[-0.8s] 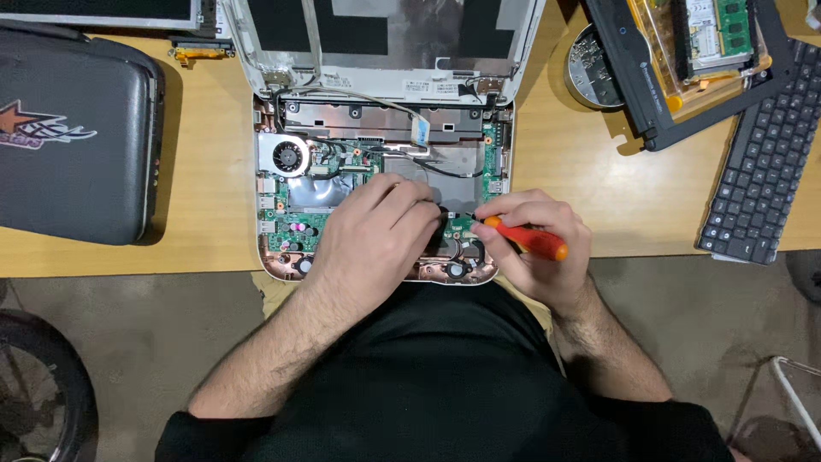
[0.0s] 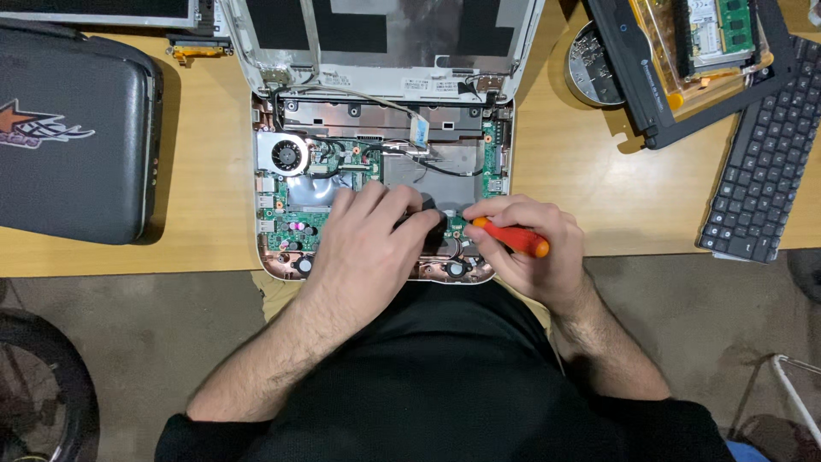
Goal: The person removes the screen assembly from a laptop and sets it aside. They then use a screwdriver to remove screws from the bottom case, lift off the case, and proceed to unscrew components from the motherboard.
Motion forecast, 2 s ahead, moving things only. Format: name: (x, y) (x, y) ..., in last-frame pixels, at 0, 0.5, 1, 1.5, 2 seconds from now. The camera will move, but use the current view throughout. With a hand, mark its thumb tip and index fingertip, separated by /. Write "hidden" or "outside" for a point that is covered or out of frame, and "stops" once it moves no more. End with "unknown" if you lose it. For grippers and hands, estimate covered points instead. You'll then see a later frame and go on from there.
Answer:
orange-red screwdriver: (511, 237) (543, 231) (554, 226) (596, 210) (555, 212)
left hand: (425, 223)/(431, 219) (441, 237)/(444, 223) (449, 239)/(445, 217) (450, 242)/(446, 230) (463, 250)/(455, 238)
right hand: (466, 224)/(494, 218) (497, 217)/(535, 216) (509, 210)/(547, 210) (560, 198)/(585, 189) (501, 214)/(505, 212)

